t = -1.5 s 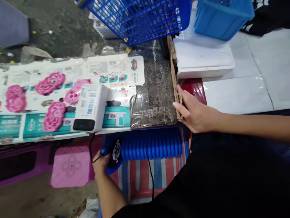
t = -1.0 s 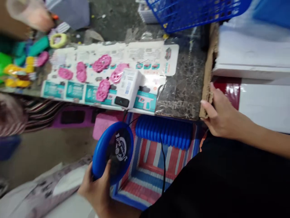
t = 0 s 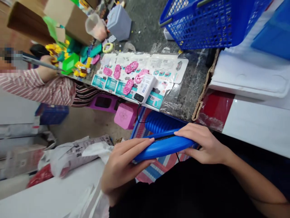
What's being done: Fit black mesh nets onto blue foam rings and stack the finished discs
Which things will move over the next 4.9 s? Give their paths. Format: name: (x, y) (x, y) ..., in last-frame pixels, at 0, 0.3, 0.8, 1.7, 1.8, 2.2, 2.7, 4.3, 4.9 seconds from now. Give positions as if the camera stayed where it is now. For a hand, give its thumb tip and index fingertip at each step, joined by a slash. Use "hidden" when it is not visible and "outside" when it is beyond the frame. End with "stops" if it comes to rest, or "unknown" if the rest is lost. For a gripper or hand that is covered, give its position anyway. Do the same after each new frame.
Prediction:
blue ring disc with black mesh: (165, 146) (172, 146) (183, 152) (177, 153) (175, 154) (172, 153) (184, 157) (207, 159) (201, 171)
left hand: (153, 158)/(155, 141) (167, 157)/(168, 142) (184, 160)/(185, 145) (164, 167)/(163, 147) (161, 167)/(160, 148) (144, 163)/(145, 147) (165, 163)/(163, 149) (196, 171)/(200, 154) (149, 182)/(154, 161)
right hand: (180, 153)/(175, 136) (184, 161)/(179, 138) (189, 163)/(185, 147) (202, 162)/(194, 145) (207, 161)/(197, 143) (212, 162)/(203, 140) (218, 168)/(212, 147) (224, 168)/(223, 152) (243, 180)/(234, 161)

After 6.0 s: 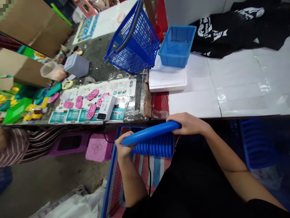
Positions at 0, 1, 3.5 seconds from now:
blue ring disc with black mesh: (150, 133) (152, 136) (168, 153)
left hand: (138, 140)/(132, 137) (142, 142)/(136, 139) (172, 161)/(167, 156)
right hand: (171, 132)/(166, 126) (166, 134)/(166, 131) (169, 150)/(169, 152)

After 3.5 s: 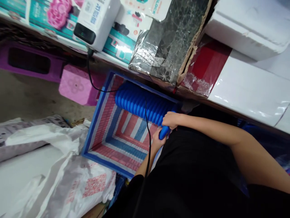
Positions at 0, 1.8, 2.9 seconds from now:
right hand: (170, 126)/(169, 127) (164, 131)/(164, 128) (166, 127)/(166, 123)

